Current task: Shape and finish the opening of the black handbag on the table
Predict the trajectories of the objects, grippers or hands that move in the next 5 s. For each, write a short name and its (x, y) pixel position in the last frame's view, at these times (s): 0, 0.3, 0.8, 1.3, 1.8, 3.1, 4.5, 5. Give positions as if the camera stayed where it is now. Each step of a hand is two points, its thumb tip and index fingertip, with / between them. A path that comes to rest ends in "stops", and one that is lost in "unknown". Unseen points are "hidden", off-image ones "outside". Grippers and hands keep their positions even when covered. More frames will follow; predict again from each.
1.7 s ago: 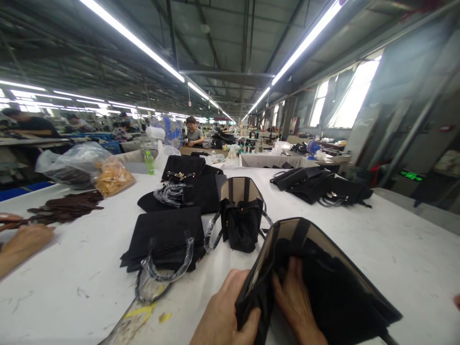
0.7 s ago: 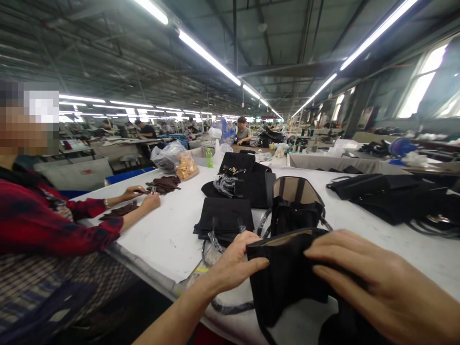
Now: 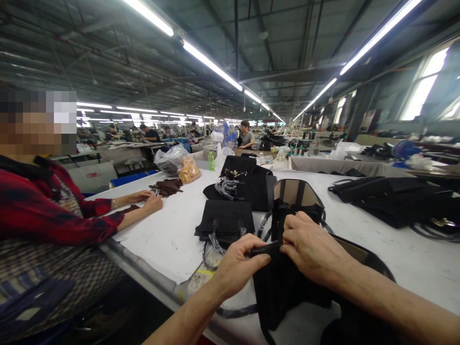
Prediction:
black handbag with tan lining: (309, 292) (312, 294) (330, 285) (331, 289) (331, 284) (328, 290) (329, 282) (332, 286)
left hand: (269, 258)/(272, 255) (271, 256)/(272, 256) (267, 244)/(268, 252) (270, 248)/(270, 255) (286, 248)/(277, 253) (286, 233)/(281, 238) (325, 228)/(320, 227) (332, 236)/(322, 228)
right hand: (283, 243)/(291, 256) (282, 244)/(288, 254) (315, 241)/(320, 251) (315, 236)/(319, 244) (326, 241)/(334, 249) (390, 253)/(381, 242) (396, 285)/(398, 280) (398, 278)/(395, 275)

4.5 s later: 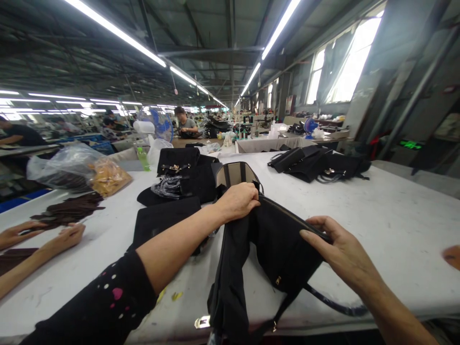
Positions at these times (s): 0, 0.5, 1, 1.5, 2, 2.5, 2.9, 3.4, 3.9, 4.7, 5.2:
black handbag with tan lining: (266, 249) (268, 251) (267, 253) (267, 253) (270, 252) (272, 249) (276, 255) (275, 257) (274, 262) (274, 256) (275, 254)
left hand: (259, 204)/(256, 204) (264, 208)/(257, 204) (266, 200)/(259, 201) (266, 200)/(260, 200) (266, 200)/(260, 200) (256, 216)/(254, 195) (249, 219)/(255, 211) (249, 229)/(252, 204) (243, 228)/(250, 210) (249, 219)/(254, 212) (265, 211)/(262, 208)
right hand: (304, 231)/(306, 226) (305, 225)/(305, 223) (304, 224)/(305, 222) (293, 213)/(299, 218) (278, 205)/(286, 211) (274, 200)/(274, 204) (287, 211)/(286, 214) (267, 206)/(261, 200) (265, 216)/(267, 222) (262, 208)/(262, 203) (290, 200)/(289, 201)

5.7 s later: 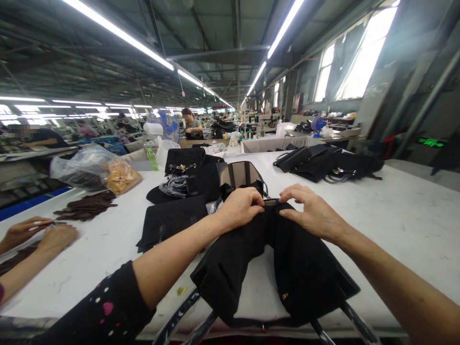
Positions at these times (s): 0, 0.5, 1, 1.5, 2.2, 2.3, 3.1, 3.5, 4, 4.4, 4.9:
right hand: (282, 210)/(280, 204) (272, 209)/(268, 210) (275, 209)/(270, 214) (281, 207)/(272, 204) (287, 208)/(278, 194) (285, 205)/(278, 192) (255, 239)/(264, 234) (260, 223)/(267, 222) (262, 221)/(261, 224) (261, 224)/(261, 228) (316, 237)/(312, 230)

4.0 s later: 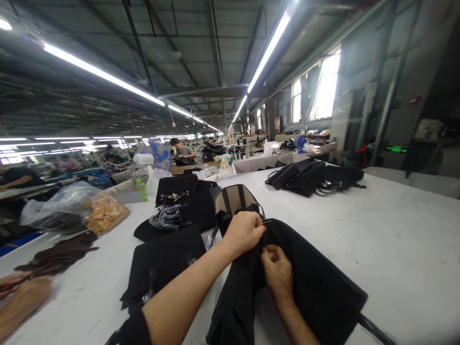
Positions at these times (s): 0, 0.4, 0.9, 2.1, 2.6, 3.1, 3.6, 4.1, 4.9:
left hand: (262, 227)/(260, 232) (261, 227)/(260, 231) (259, 227)/(260, 230) (262, 227)/(262, 229) (262, 228)/(262, 229) (262, 241)/(254, 224) (254, 242)/(258, 235) (256, 240)/(258, 235) (259, 239)/(259, 235)
right hand: (264, 248)/(263, 252) (264, 252)/(264, 256) (321, 265)/(316, 257) (274, 222)/(274, 223) (268, 224)/(264, 227) (270, 224)/(268, 227) (276, 230)/(271, 228) (272, 231)/(268, 228) (272, 230)/(272, 232)

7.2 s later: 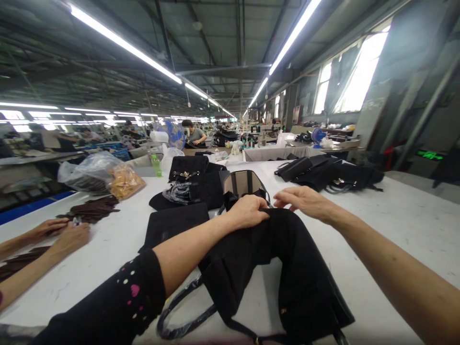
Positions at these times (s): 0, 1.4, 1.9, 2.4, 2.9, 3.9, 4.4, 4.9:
black handbag with tan lining: (279, 262) (281, 264) (297, 277) (290, 268) (291, 266) (349, 261) (317, 248) (269, 270)
left hand: (269, 215)/(267, 215) (238, 221)/(238, 240) (234, 243)/(243, 259) (265, 223)/(266, 222) (265, 221)/(269, 223) (236, 217)/(237, 219) (254, 302)/(257, 258) (226, 265)/(234, 266)
right hand: (279, 196)/(277, 205) (263, 210)/(261, 213) (274, 224)/(274, 225) (272, 217)/(267, 214) (275, 216)/(271, 217) (345, 216)/(335, 219) unknown

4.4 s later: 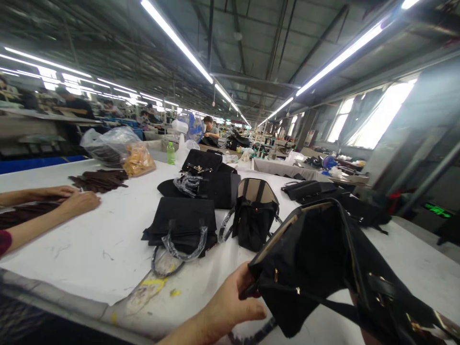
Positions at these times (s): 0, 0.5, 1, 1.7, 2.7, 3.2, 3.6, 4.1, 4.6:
black handbag with tan lining: (338, 273) (284, 283) (277, 276) (276, 287) (275, 287) (276, 285) (278, 275) (278, 277) (279, 273)
left hand: (269, 311)/(269, 268) (242, 267)/(248, 271) (244, 258)/(251, 242) (251, 247)/(253, 232) (250, 243)/(254, 232) (248, 232)/(249, 233) (248, 233)/(249, 235) (248, 235)/(249, 238) (269, 230)/(266, 232)

